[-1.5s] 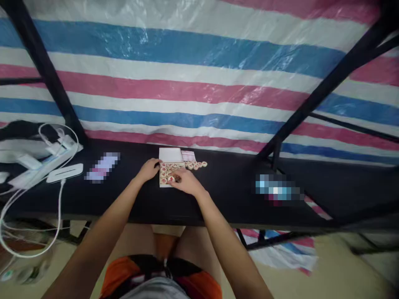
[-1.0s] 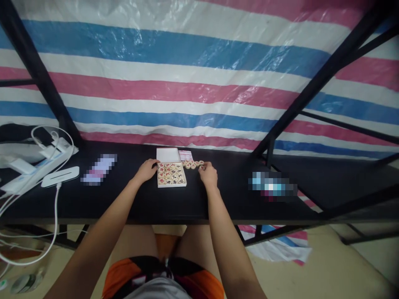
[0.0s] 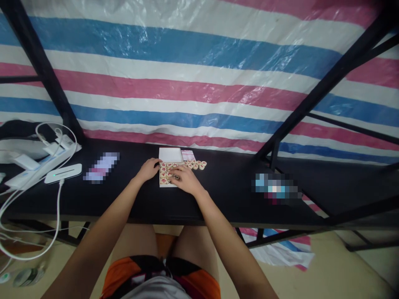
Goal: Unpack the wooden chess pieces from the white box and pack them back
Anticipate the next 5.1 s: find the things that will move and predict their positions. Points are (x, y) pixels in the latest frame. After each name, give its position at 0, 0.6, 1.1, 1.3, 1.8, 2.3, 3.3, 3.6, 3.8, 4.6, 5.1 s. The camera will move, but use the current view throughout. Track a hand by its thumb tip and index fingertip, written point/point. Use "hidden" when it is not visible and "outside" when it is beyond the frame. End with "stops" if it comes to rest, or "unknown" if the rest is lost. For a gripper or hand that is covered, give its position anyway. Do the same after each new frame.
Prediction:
round wooden chess piece: (170, 177) (199, 166) (207, 168) stops
round wooden chess piece: hidden hidden hidden hidden hidden (173, 172) (190, 167) (210, 167) stops
right hand: (170, 177)/(169, 174) (198, 164)/(199, 162) (209, 168)/(208, 168) (207, 168)/(207, 167) (208, 167)/(207, 166) (173, 173)/(171, 173) (188, 167)/(188, 169) (211, 168)/(209, 166) (217, 171)/(214, 168) (171, 175)/(168, 175) (162, 182)/(163, 184)

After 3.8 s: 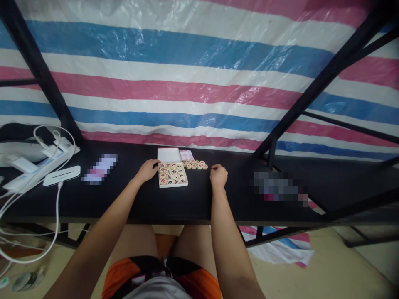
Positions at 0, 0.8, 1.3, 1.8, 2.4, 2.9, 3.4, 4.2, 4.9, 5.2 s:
round wooden chess piece: hidden hidden (162, 179) (190, 168) stops
round wooden chess piece: hidden hidden hidden hidden hidden (165, 175) (200, 168) (198, 169) stops
right hand: (216, 171)/(212, 168) (170, 176)/(167, 176) (161, 183)/(162, 184) (192, 166)/(192, 168) (185, 166)/(183, 167) (164, 179)/(164, 180) (201, 168)/(201, 168) (183, 167)/(179, 167) (164, 178)/(165, 178) (167, 176)/(166, 177)

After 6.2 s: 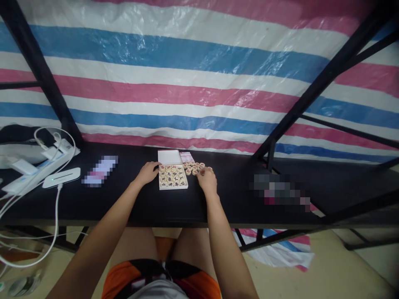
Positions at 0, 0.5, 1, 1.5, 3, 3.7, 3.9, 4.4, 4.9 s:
round wooden chess piece: hidden hidden hidden hidden hidden hidden hidden (172, 177) (182, 171)
right hand: (200, 174)/(199, 173) (197, 173)/(196, 172) (172, 175)/(171, 174) (159, 187)/(158, 175) (169, 183)/(173, 186) (163, 181)/(163, 176) (164, 180)/(164, 177) (169, 179)/(171, 175) (181, 171)/(179, 168)

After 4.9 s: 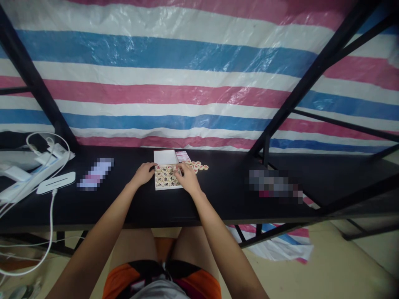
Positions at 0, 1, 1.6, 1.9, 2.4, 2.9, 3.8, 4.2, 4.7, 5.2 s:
round wooden chess piece: (178, 170) (204, 171) stops
right hand: (177, 171)/(175, 168) (205, 171)/(207, 171) (204, 171)/(203, 170) stops

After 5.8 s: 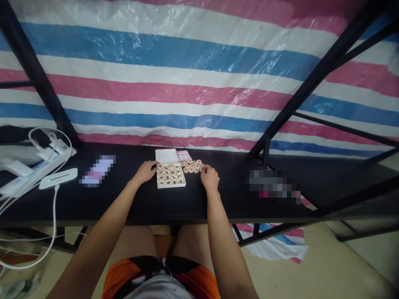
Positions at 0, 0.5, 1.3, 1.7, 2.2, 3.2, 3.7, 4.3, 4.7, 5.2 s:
round wooden chess piece: hidden hidden (169, 172) (176, 168) (195, 165) (207, 169) stops
right hand: (204, 171)/(202, 169) (175, 174)/(171, 174) (167, 175)/(166, 171) (175, 171)/(172, 171) (196, 165)/(193, 162) (210, 172)/(206, 166) (184, 169)/(180, 165) (160, 181)/(159, 170) (160, 179)/(157, 170) (168, 169)/(165, 168)

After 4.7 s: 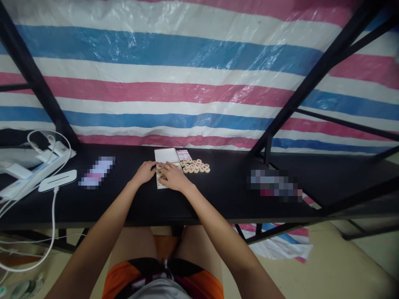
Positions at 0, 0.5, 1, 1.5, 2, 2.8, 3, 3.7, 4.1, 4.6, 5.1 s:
round wooden chess piece: (159, 168) (165, 168) (215, 171) (212, 170) (210, 170) (209, 169) hidden hidden hidden hidden hidden
right hand: (159, 179)/(156, 171) (167, 169)/(164, 168) (218, 174)/(214, 170) (213, 173)/(209, 168) (212, 171)/(209, 167) (209, 165)/(215, 168) (213, 166)/(219, 172) (209, 166)/(216, 177) (206, 166)/(214, 176) stops

